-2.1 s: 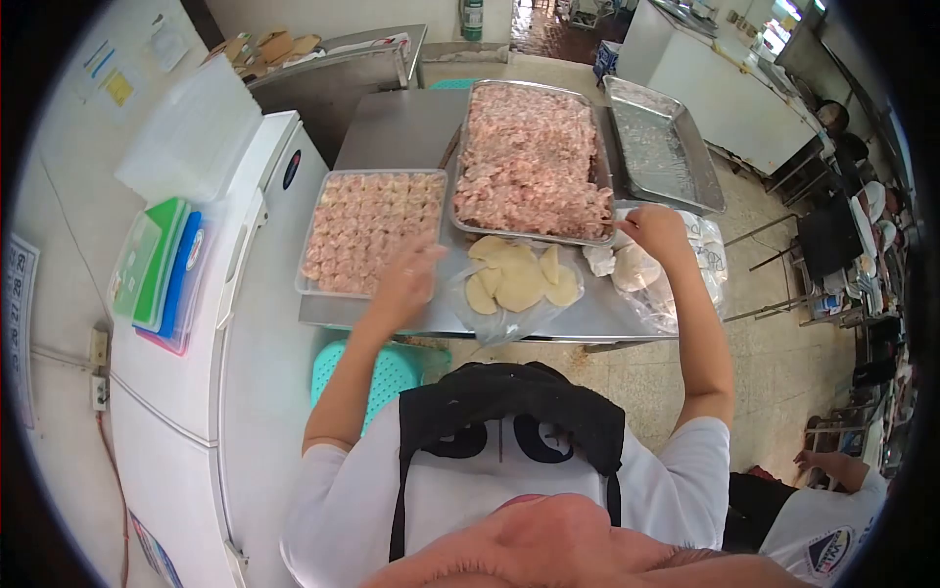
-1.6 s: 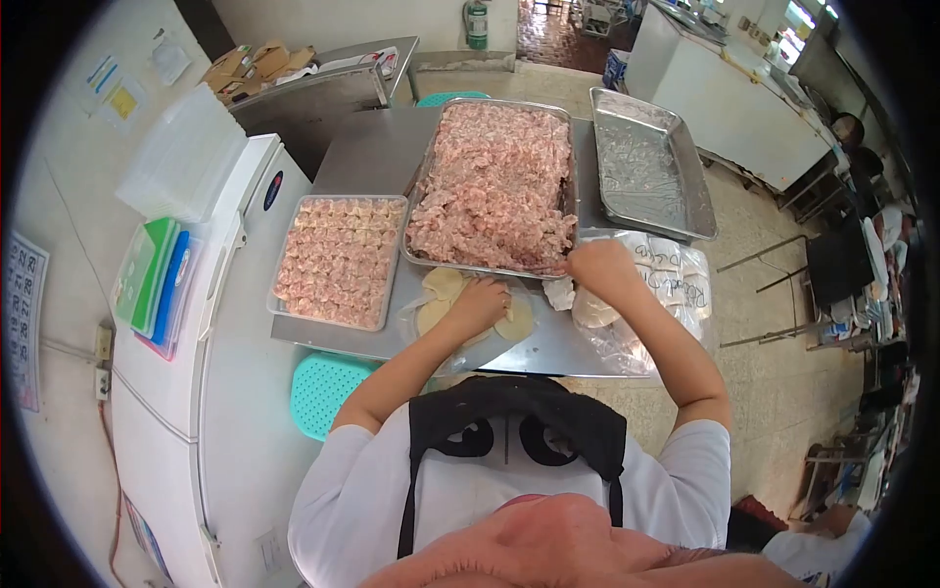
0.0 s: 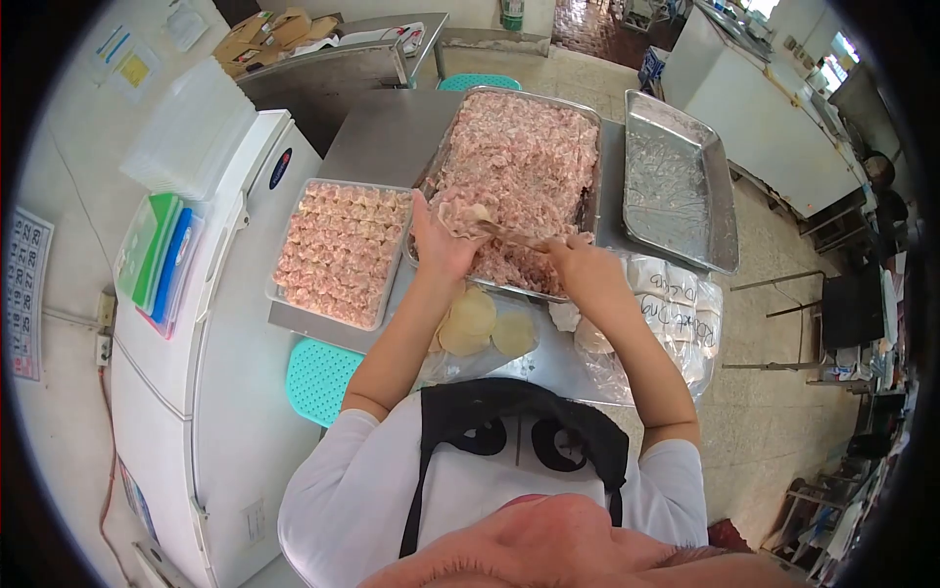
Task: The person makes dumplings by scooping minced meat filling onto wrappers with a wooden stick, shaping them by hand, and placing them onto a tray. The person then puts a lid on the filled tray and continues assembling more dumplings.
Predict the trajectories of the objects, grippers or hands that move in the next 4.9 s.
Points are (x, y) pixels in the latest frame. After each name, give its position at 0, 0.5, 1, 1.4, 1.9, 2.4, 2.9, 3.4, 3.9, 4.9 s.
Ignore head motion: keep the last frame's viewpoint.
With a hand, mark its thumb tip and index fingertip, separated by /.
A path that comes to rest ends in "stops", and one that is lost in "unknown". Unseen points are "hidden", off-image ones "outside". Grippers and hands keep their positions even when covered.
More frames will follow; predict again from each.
flat wooden filling stick: (517, 238) (534, 238) (540, 255) (557, 235) (553, 238) (571, 251) (449, 292) (387, 305) (436, 323) (431, 322)
round dumpling wrapper: (464, 218) (476, 205) (489, 247) (490, 224) (495, 230) (479, 244) (413, 268) (263, 278) (269, 287) (270, 284)
left hand: (413, 187)/(462, 178) (490, 216)/(477, 177) (498, 266)/(495, 244) (509, 239)/(498, 217) (515, 252)/(512, 222) (506, 261)/(501, 209) (431, 295)/(425, 250) (274, 297)/(270, 269) (268, 288)/(253, 251) (269, 284)/(266, 272)
right hand: (550, 257)/(552, 243) (561, 249)/(552, 260) (561, 260)/(554, 248) (596, 248)/(596, 240) (588, 253)/(584, 237) (607, 262)/(605, 251) (501, 312)/(505, 289) (413, 338)/(415, 320) (449, 358)/(451, 345) (442, 356)/(448, 343)

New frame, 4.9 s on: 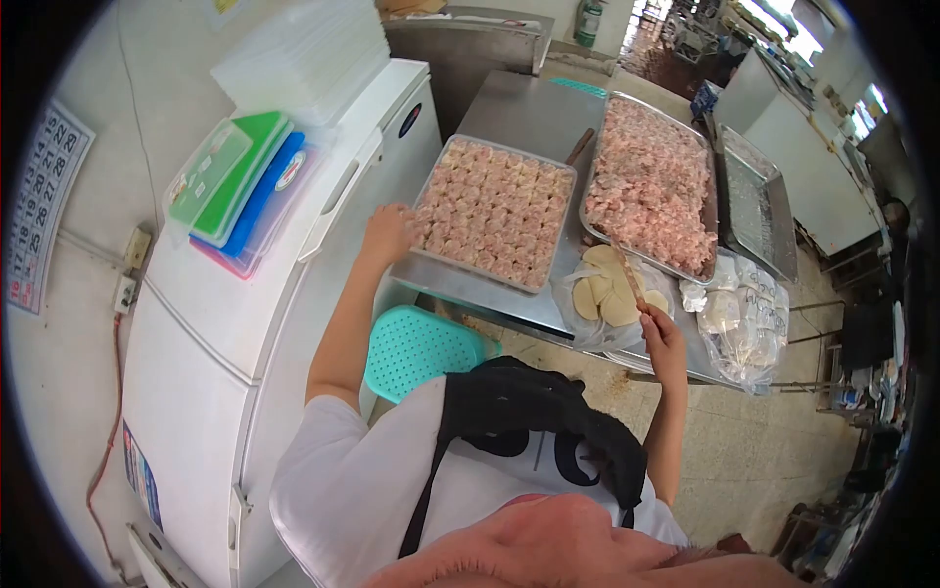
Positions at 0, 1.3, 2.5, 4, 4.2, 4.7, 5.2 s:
flat wooden filling stick: (633, 281) (686, 236) (697, 256) stops
clear plastic tray of dumplings: (492, 212) (492, 212) (492, 212) (492, 212) (493, 218) (490, 233) (489, 234)
clear plastic lid with label: (209, 173) (209, 173) (254, 163) (492, 211) (493, 216) (490, 233) (489, 234)
left hand: (415, 228)/(412, 215) (577, 174)/(575, 165) (243, 180)/(248, 162) (496, 138)/(496, 132) (480, 135)/(474, 137) (477, 135)/(467, 147) (467, 134)/(457, 151)
right hand: (645, 311)/(641, 302) (709, 243)/(710, 247) (589, 208)/(590, 194) (531, 172)/(539, 150) (533, 173)/(539, 150) (567, 164)/(568, 164) (543, 163)/(547, 171)

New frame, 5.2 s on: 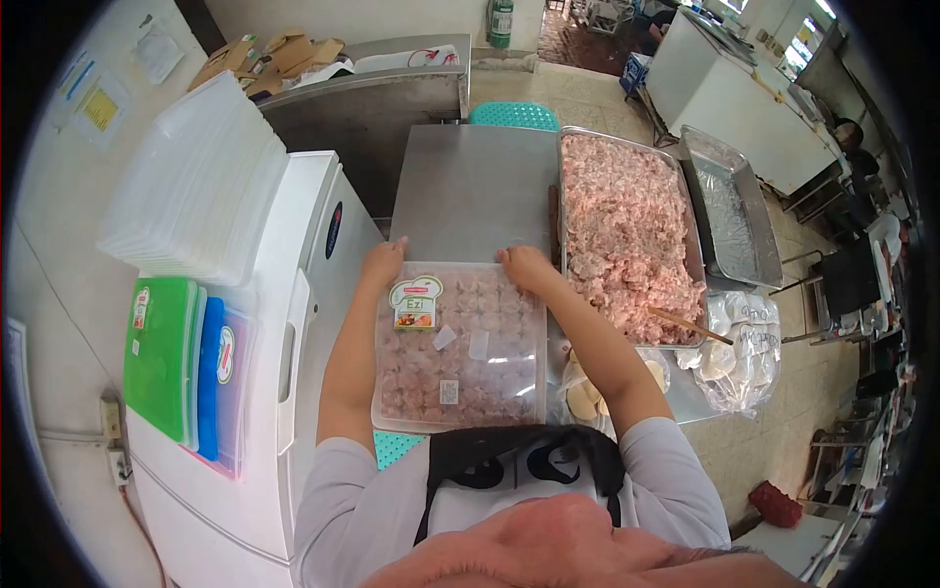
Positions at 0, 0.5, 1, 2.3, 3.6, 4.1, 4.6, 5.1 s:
translucent plastic container: (188, 172) (188, 172) (188, 172) (86, 76) (458, 330) (459, 320) (457, 329) (460, 331)
left hand: (404, 236)/(398, 255) (386, 276)/(378, 261) (370, 366)/(367, 351) (81, 141)/(77, 165) (369, 367)/(360, 335) (373, 358)/(364, 326) (371, 361)/(364, 330) (373, 361)/(354, 333)
right hand: (503, 255)/(508, 259) (482, 313)/(481, 293) (490, 428)/(480, 388) (491, 421)/(487, 397) (539, 372)/(537, 369) (522, 359)/(521, 350) (512, 375)/(514, 366) (538, 386)/(539, 374)

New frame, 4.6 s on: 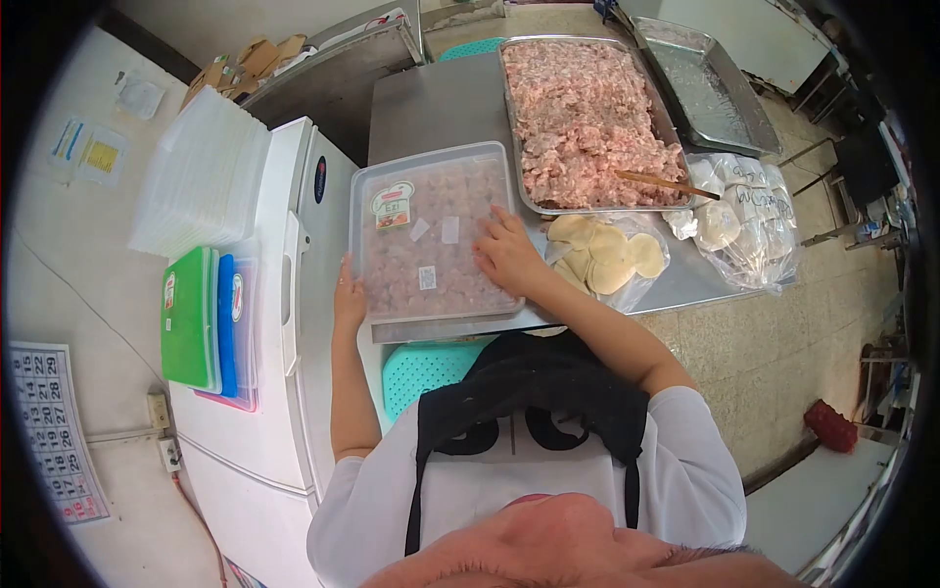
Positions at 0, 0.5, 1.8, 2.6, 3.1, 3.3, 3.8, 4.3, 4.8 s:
turquoise plastic stool: (426, 373) (426, 373) (426, 373) (426, 373) (443, 384) (444, 383) (480, 397) (539, 408) (539, 408)
left hand: (359, 275)/(349, 248) (359, 272)/(339, 250) (619, 261)/(610, 235) (530, 375)/(522, 365) (497, 417)/(502, 407) (486, 408)/(482, 388) (518, 418)/(515, 397) (493, 425)/(466, 438) (535, 376)/(527, 374)
right hand: (480, 254)/(481, 245) (499, 254)/(499, 243) (664, 243)/(656, 232) (676, 291)/(674, 281) (681, 294)/(681, 284) (683, 296)/(684, 288) (682, 299)/(684, 292) (683, 297)/(683, 289) (678, 290)/(679, 280)

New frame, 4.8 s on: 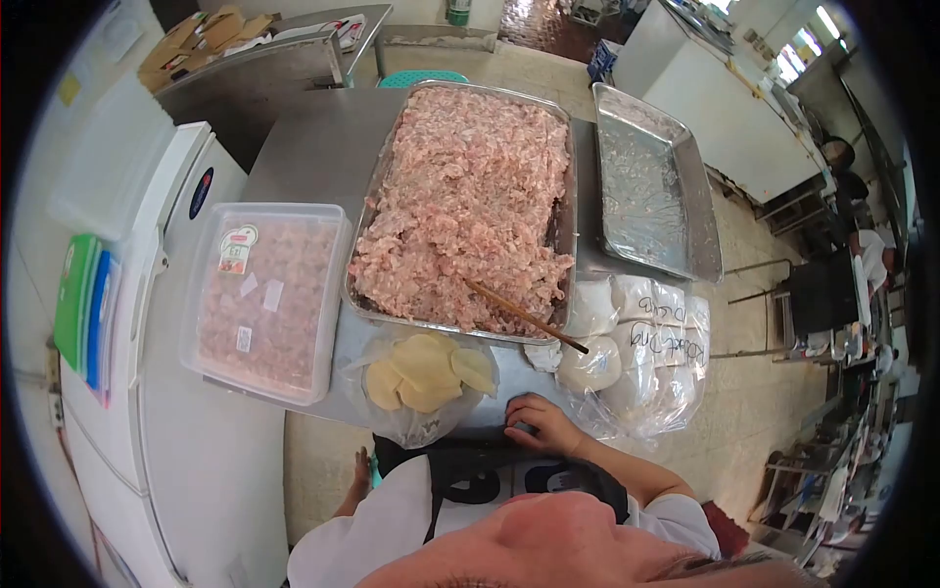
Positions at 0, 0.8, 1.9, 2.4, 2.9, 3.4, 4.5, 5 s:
flat wooden filling stick: (526, 315) (500, 315) (485, 273) (447, 294) (488, 290) (517, 299) (517, 267) (513, 285)
round dumpling wrapper: hidden (404, 428) (415, 387) (368, 386) (389, 376) (439, 379) (433, 309) (434, 315)
left hand: (366, 447)/(365, 439) (271, 431)/(256, 425) (416, 347)/(427, 340) (371, 340)/(392, 330) (392, 330)/(410, 322) (444, 333)/(462, 330) (408, 244)/(437, 235) (457, 323)/(464, 265)
right hand: (508, 431)/(513, 420) (479, 406)/(486, 395) (497, 318)/(514, 315) (448, 318)/(464, 318) (485, 312)/(496, 311) (520, 331)/(526, 334) (550, 332)/(548, 305) (539, 340)/(537, 317)

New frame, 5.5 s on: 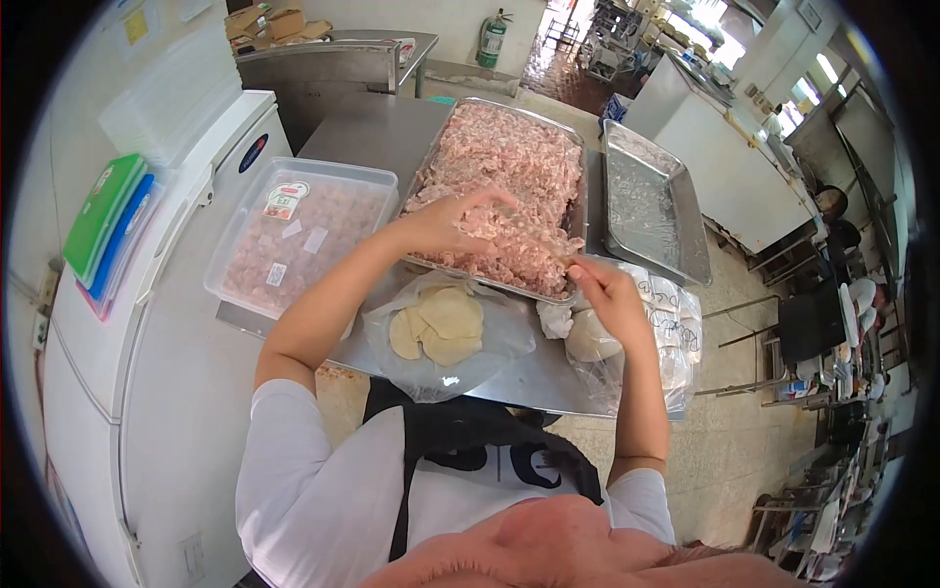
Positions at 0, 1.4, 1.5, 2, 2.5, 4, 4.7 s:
flat wooden filling stick: (540, 248) (550, 239) (551, 239) (536, 233) (545, 246) (540, 256) (546, 283)
round dumpling wrapper: (479, 223) (379, 186) stops
left hand: (503, 240)/(504, 208) (384, 195)/(374, 146) (386, 192)/(373, 141) (400, 179)/(413, 155) (447, 218)/(472, 199) (471, 293)/(467, 285) (478, 303)/(477, 300)
right hand: (573, 270)/(569, 258) (560, 263)/(546, 262) (559, 263)/(546, 262) (540, 262)/(533, 254) (581, 263)/(580, 251) (561, 256)/(571, 264) (554, 282)/(563, 284)

